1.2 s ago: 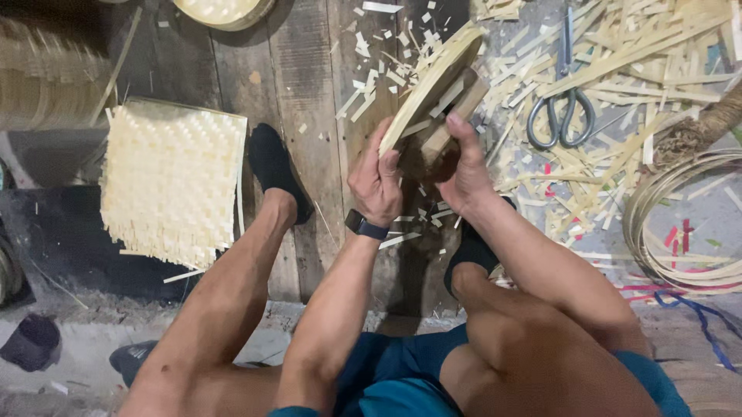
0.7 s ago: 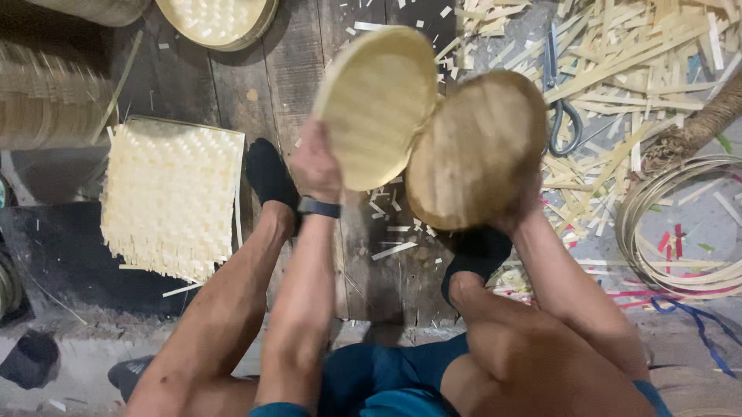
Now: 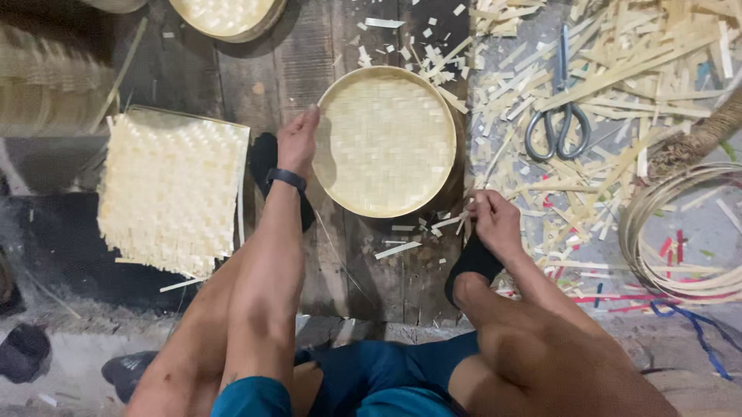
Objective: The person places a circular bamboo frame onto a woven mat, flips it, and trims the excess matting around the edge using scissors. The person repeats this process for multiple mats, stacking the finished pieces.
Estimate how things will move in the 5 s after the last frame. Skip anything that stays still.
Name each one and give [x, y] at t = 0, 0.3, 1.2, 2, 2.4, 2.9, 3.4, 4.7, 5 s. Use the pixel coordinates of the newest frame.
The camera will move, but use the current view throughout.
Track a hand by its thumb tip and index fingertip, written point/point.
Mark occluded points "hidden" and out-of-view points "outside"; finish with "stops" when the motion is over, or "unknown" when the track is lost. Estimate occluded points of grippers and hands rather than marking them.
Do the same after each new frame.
round woven bamboo tray: [385, 141] [393, 135] outside outside stops
square woven bamboo mat: [173, 191] [173, 191] [173, 191] [173, 191] [159, 165] [379, 115] [407, 138] [420, 130] [422, 134]
square woven bamboo mat: hidden hidden hidden hidden hidden [164, 186] [164, 186] [165, 191] [181, 180]
left hand: [312, 107]/[319, 111] [441, 162]/[426, 138] [249, 38]/[256, 8] [257, 142]/[192, 111] [200, 168]/[204, 174] [373, 207]/[385, 179] [337, 158]/[322, 155] [185, 213]/[130, 224] [349, 150]/[333, 152]
right hand: [478, 196]/[468, 195] [476, 204]/[473, 204] [477, 222]/[474, 219] [473, 215]/[470, 212] [473, 214]/[472, 211] [516, 162]/[488, 162] [471, 161]/[484, 166] [480, 143]/[483, 142] [484, 148]/[488, 148]

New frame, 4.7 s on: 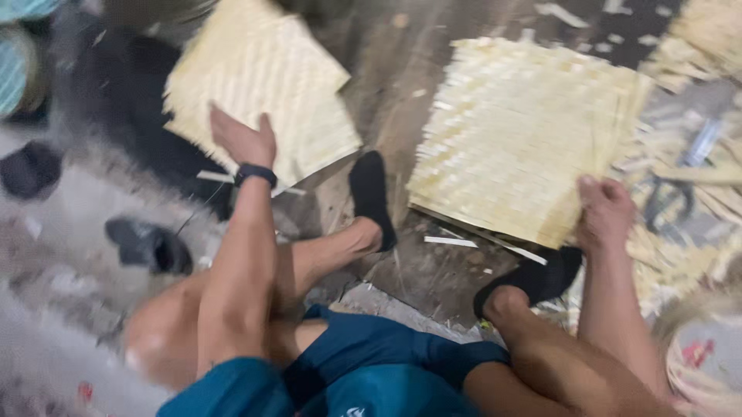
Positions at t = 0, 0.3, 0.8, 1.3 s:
square woven bamboo mat: [255, 83] [274, 79] stops
left hand: [268, 114]/[215, 99] [452, 129]/[431, 123] [455, 128]/[445, 123] [449, 108]/[419, 76]
right hand: [584, 182]/[587, 182] [593, 188]/[594, 190] [715, 194]/[693, 197] [722, 356]/[723, 360]

